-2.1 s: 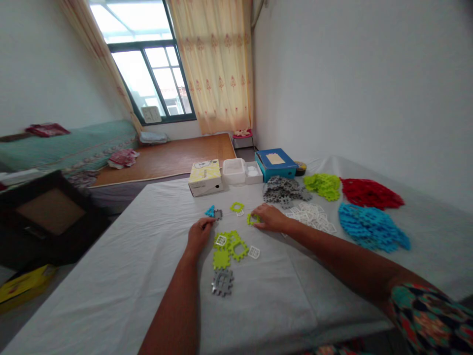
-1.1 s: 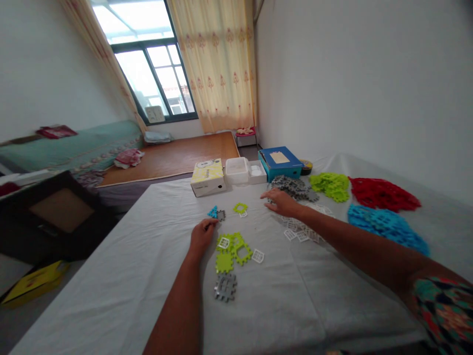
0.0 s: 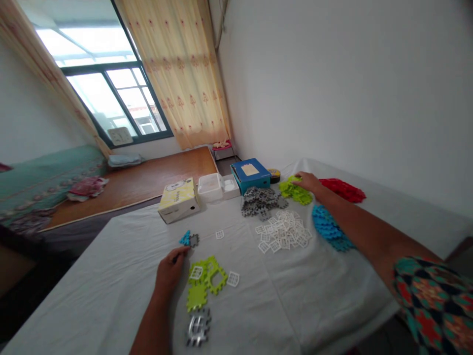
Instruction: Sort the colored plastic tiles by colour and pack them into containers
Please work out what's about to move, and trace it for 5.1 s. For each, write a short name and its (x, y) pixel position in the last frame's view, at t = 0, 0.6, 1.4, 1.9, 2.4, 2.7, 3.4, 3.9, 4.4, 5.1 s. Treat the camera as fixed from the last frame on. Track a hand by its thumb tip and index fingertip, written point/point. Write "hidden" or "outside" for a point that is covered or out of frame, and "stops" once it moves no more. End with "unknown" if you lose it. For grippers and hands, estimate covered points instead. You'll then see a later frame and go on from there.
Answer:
lime green frame tile: (210, 266) (210, 262) (211, 255) (220, 240) (293, 177) (295, 180) hidden hidden hidden hidden
lime green frame tile: (217, 280) (223, 274) (231, 266) (234, 261) (234, 261) (234, 261) (231, 263) (245, 242) (292, 177) hidden
lime green frame tile: (198, 273) (198, 275) (215, 262) (218, 256) stops
small white lattice tile: (197, 272) (196, 273) (220, 263) (234, 258) (234, 258) (234, 258) (231, 260) (244, 243) (237, 245) (237, 245)
right hand: (293, 182)/(296, 177) (208, 296)/(194, 280) (216, 257)/(199, 254) (233, 247)/(216, 244) (290, 181)/(294, 172) (289, 178)/(295, 174) (238, 269)/(222, 253) (247, 256)/(240, 236) (288, 180)/(294, 173) (241, 248)/(234, 241)

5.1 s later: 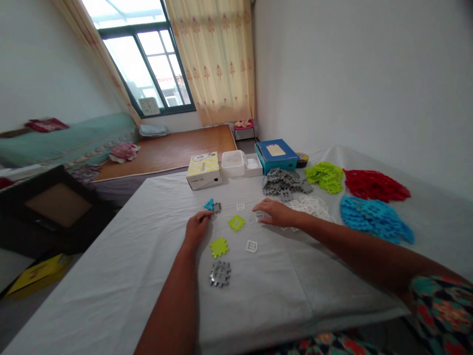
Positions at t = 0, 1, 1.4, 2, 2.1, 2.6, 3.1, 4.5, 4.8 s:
lime green frame tile: (236, 223) (323, 160) hidden hidden hidden hidden hidden hidden hidden
solid lime green square tile: (219, 247) (219, 247) (219, 247) (219, 249) (218, 249) (292, 172) hidden hidden hidden
small white lattice tile: (252, 246) (252, 246) (252, 246) (252, 246) (252, 246) (252, 246) (252, 246) (252, 246) (267, 223)
right hand: (260, 220)/(253, 213) (315, 163)/(318, 159) unknown

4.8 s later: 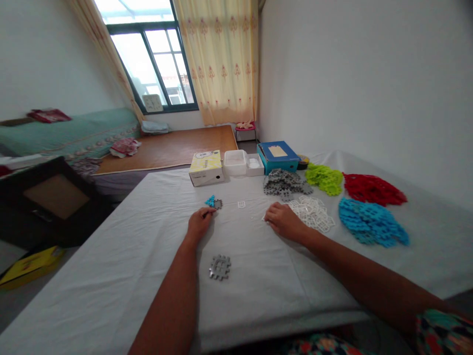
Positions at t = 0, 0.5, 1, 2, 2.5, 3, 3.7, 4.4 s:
blue triangular tile: (211, 201) (211, 201) (212, 202) (228, 239) (289, 207) hidden hidden hidden
grey square tile: (217, 204) (217, 204) (223, 213) (239, 237) (241, 237) (241, 237) (253, 195) (257, 193)
shiny grey square tile: (220, 267) (220, 267) (220, 267) (220, 267) (220, 267) (220, 267) (220, 267) (233, 238)
left hand: (209, 215)/(216, 211) (198, 210)/(204, 206) (199, 210)/(204, 206) (199, 210)/(203, 206) (201, 211)/(203, 206) (203, 212)/(209, 208) (206, 213)/(212, 211) (206, 213)/(212, 211)
right hand: (270, 222)/(267, 223) (243, 210)/(246, 210) (211, 213)/(208, 203) (237, 246)/(233, 241) (297, 212)/(295, 211) (310, 223)/(303, 215) (254, 203)/(250, 195) (237, 242)/(229, 234)

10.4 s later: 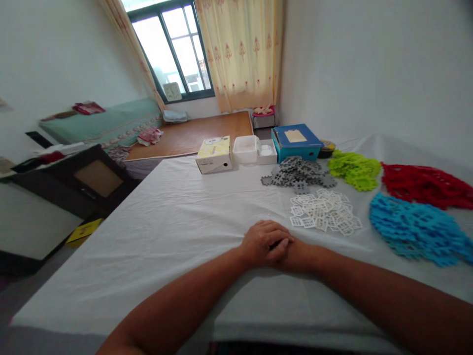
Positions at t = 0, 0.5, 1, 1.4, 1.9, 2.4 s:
yellow and white cardboard box: (215, 155) (215, 155) (215, 155) (217, 152) (214, 168) (231, 209)
left hand: (287, 244)/(293, 244) (276, 225)/(282, 225) (235, 165)/(236, 155) (215, 167)/(209, 152) (207, 184)/(207, 164) (223, 231)/(236, 201)
right hand: (268, 258)/(253, 249) (261, 260)/(248, 244) (260, 256)/(246, 247) (259, 254)/(246, 247) (261, 246)/(251, 245) (262, 237)/(263, 201)

